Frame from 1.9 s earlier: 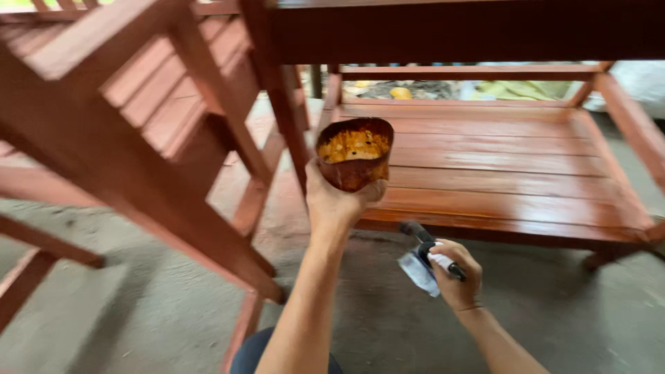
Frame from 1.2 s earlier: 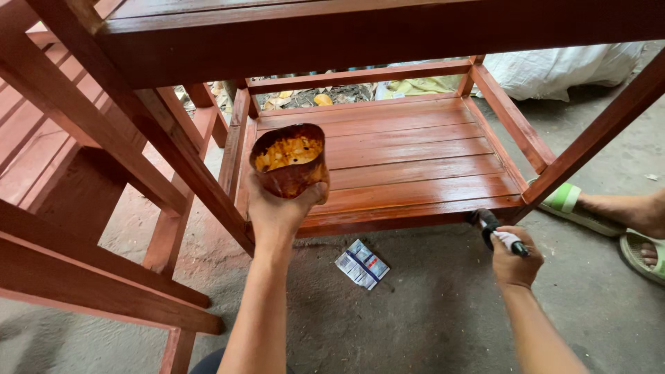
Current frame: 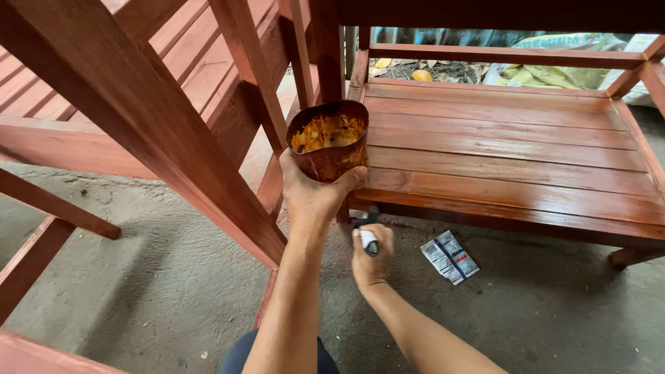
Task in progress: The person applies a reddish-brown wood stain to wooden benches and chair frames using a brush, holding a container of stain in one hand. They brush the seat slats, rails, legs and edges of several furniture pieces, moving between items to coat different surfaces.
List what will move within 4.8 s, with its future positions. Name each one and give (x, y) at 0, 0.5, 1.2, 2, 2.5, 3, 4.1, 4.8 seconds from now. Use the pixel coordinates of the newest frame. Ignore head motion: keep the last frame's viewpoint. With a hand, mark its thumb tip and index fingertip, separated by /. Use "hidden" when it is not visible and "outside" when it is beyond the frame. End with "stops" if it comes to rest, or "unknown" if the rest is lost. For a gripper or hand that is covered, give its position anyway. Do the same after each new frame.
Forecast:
cut-down plastic stain container: (328, 140) (356, 142) (463, 146) (474, 151) (464, 156) (457, 155) (533, 158) (610, 163)
black paintbrush with cloth-wrapped handle: (367, 233) (384, 237) (605, 273) outside outside outside outside outside
left hand: (362, 168)/(304, 145) (388, 171)/(335, 144) (491, 183)/(438, 147) (504, 188)/(453, 150) (490, 190)/(440, 154) (487, 185)/(438, 153) (565, 188)/(504, 147) (617, 202)/(566, 153)
right hand: (351, 217)/(361, 215) (374, 233)/(375, 226) (588, 258)/(598, 249) outside outside outside/(654, 205) outside/(661, 179) outside/(663, 146)

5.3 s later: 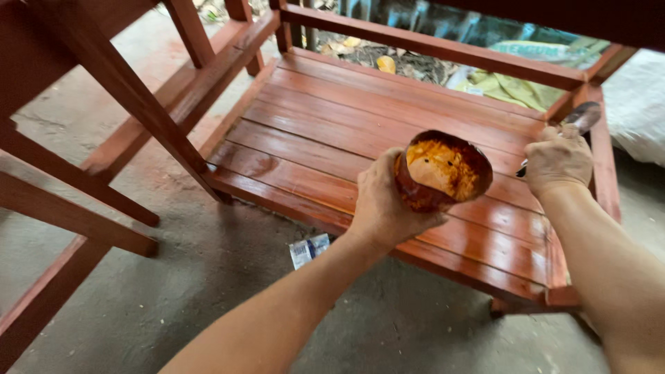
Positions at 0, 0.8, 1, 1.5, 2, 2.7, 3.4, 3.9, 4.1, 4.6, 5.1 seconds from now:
cut-down plastic stain container: (443, 171) (419, 173) (430, 175) (453, 193) (456, 205) (446, 205) (398, 254) (355, 229) (325, 219) (256, 174) (163, 142)
black paintbrush with cloth-wrapped handle: (562, 134) (564, 113) (567, 127) (581, 212) (589, 282) outside (560, 303) (396, 234) (337, 241) (271, 192) outside
left hand: (444, 217)/(408, 153) (424, 217)/(387, 156) (434, 223)/(396, 156) (457, 244)/(417, 169) (460, 262)/(428, 182) (458, 258)/(428, 183) (388, 280)/(378, 193) (360, 265)/(341, 170) (334, 258)/(316, 167) (268, 220)/(234, 137) (197, 174)/(115, 116)
right hand: (535, 143)/(532, 145) (537, 131)/(529, 124) (541, 139)/(540, 130) (541, 216)/(540, 216) (587, 276)/(584, 263) outside (544, 284)/(553, 274) (387, 246)/(394, 230) (333, 251)/(332, 245) (270, 198)/(264, 201) outside

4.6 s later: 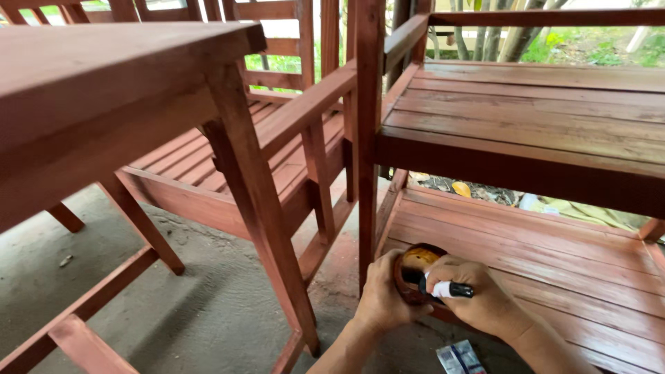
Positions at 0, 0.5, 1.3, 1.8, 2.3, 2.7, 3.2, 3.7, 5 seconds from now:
cut-down plastic stain container: (420, 272) (351, 250) (371, 259) (476, 254) (499, 261) (440, 255) (372, 241) (344, 240) (408, 247)
black paintbrush with cloth-wrapped handle: (436, 285) (402, 162) (405, 185) outside outside outside (438, 237) (388, 223) outside
left hand: (430, 307)/(402, 247) (372, 272)/(323, 234) (395, 281)/(352, 245) (497, 287)/(455, 232) (516, 298)/(470, 238) (463, 288)/(427, 239) (398, 266)/(353, 233) (373, 255)/(326, 236) (443, 272)/(350, 223)
right hand: (435, 289)/(433, 291) (399, 173)/(403, 168) (397, 196)/(408, 190) outside outside (660, 289)/outside (427, 249)/(433, 246) (384, 233)/(384, 228) (501, 27)/outside

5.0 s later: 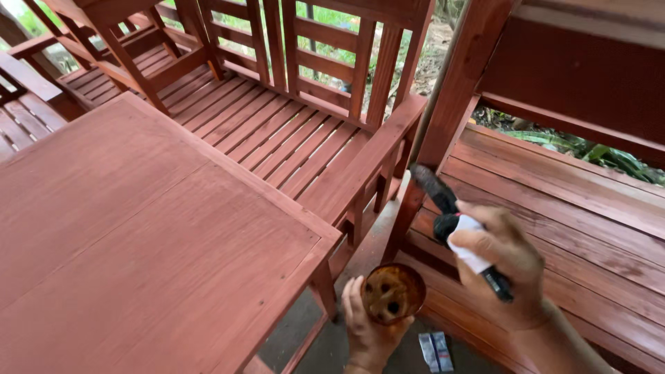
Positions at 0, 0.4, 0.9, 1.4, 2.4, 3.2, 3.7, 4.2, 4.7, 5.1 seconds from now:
cut-down plastic stain container: (393, 294) (402, 286) (400, 290) (392, 235) (380, 173) (363, 167) (372, 163) (379, 184) (375, 191) (376, 191)
black paintbrush with cloth-wrapped handle: (455, 229) (511, 306) (425, 333) (533, 281) outside (592, 80) (533, 169) (454, 237) (455, 258) (403, 288)
left hand: (411, 314)/(359, 271) (426, 317)/(370, 251) (415, 327)/(379, 243) (400, 270)/(352, 191) (407, 200)/(341, 136) (372, 208)/(325, 135) (386, 200)/(332, 133) (395, 217)/(342, 156) (388, 225)/(339, 165) (393, 224)/(342, 168)
right hand: (453, 244)/(456, 237) (506, 336)/(501, 315) (419, 344)/(414, 338) (502, 297)/(526, 289) outside (572, 117)/(588, 99) (535, 198)/(535, 182) (455, 252)/(452, 245) (459, 268)/(456, 263) (401, 290)/(396, 284)

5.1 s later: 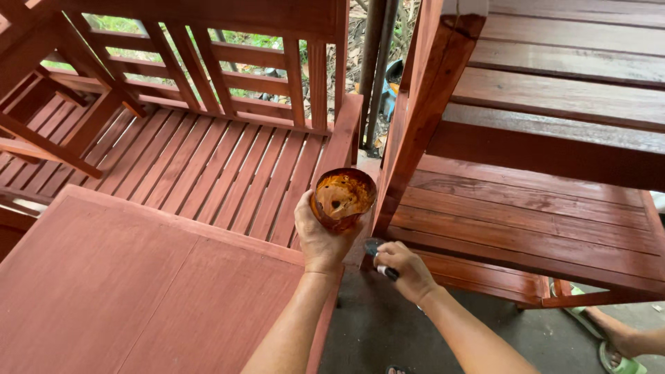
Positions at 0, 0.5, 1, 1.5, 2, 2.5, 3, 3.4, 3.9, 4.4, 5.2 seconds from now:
cut-down plastic stain container: (342, 199) (347, 212) (355, 239) (353, 244) (347, 244) (345, 212) (347, 208) (340, 204) (344, 182) (333, 174) (362, 133)
black paintbrush with cloth-wrapped handle: (381, 261) (417, 221) (386, 267) (363, 266) (366, 244) (452, 216) (398, 250) (391, 249) (430, 208) (408, 220) (538, 94)
left hand: (361, 220)/(310, 190) (365, 232)/(312, 192) (366, 262)/(326, 209) (351, 262)/(329, 213) (361, 265)/(338, 217) (348, 235)/(316, 192) (355, 228)/(315, 187) (349, 225)/(309, 184) (357, 206)/(314, 161) (348, 203)/(300, 158) (383, 167)/(327, 113)
right hand: (380, 263)/(376, 260) (418, 231)/(414, 224) (393, 280)/(385, 282) (361, 269)/(357, 267) (361, 251)/(357, 245) (443, 230)/(446, 223) (400, 256)/(398, 255) (393, 254)/(389, 251) (433, 218)/(430, 213) (409, 229)/(406, 228) (532, 110)/(535, 97)

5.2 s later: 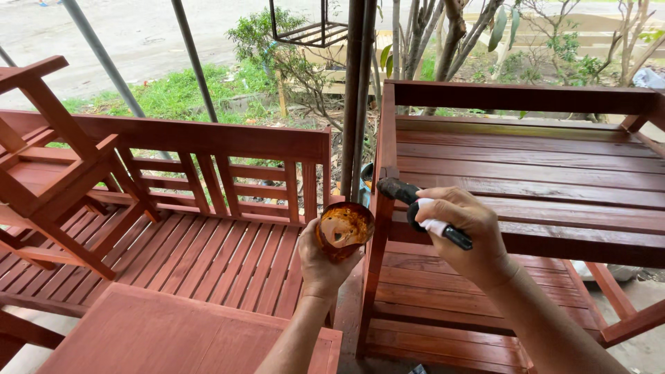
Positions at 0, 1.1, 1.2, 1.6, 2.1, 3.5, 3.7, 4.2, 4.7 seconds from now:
cut-down plastic stain container: (344, 230) (348, 229) (349, 230) (361, 252) (368, 265) (359, 286) (347, 279) (350, 273) (336, 278)
black paintbrush with cloth-wrapped handle: (423, 212) (433, 197) (429, 208) (421, 252) (394, 263) (430, 286) (424, 280) (415, 302) (407, 319)
left hand: (360, 252)/(320, 218) (367, 250)/(322, 217) (368, 254)/(323, 218) (378, 267)/(340, 226) (386, 288)/(353, 243) (372, 304)/(335, 269) (365, 295)/(325, 264) (368, 290)/(327, 262) (356, 294)/(316, 270)
right hand: (424, 218)/(420, 214) (427, 203)/(427, 203) (429, 215)/(429, 215) (417, 263)/(418, 254) (385, 269)/(388, 259) (442, 286)/(440, 284) (433, 274)/(431, 273) (421, 300)/(429, 298) (407, 311)/(415, 309)

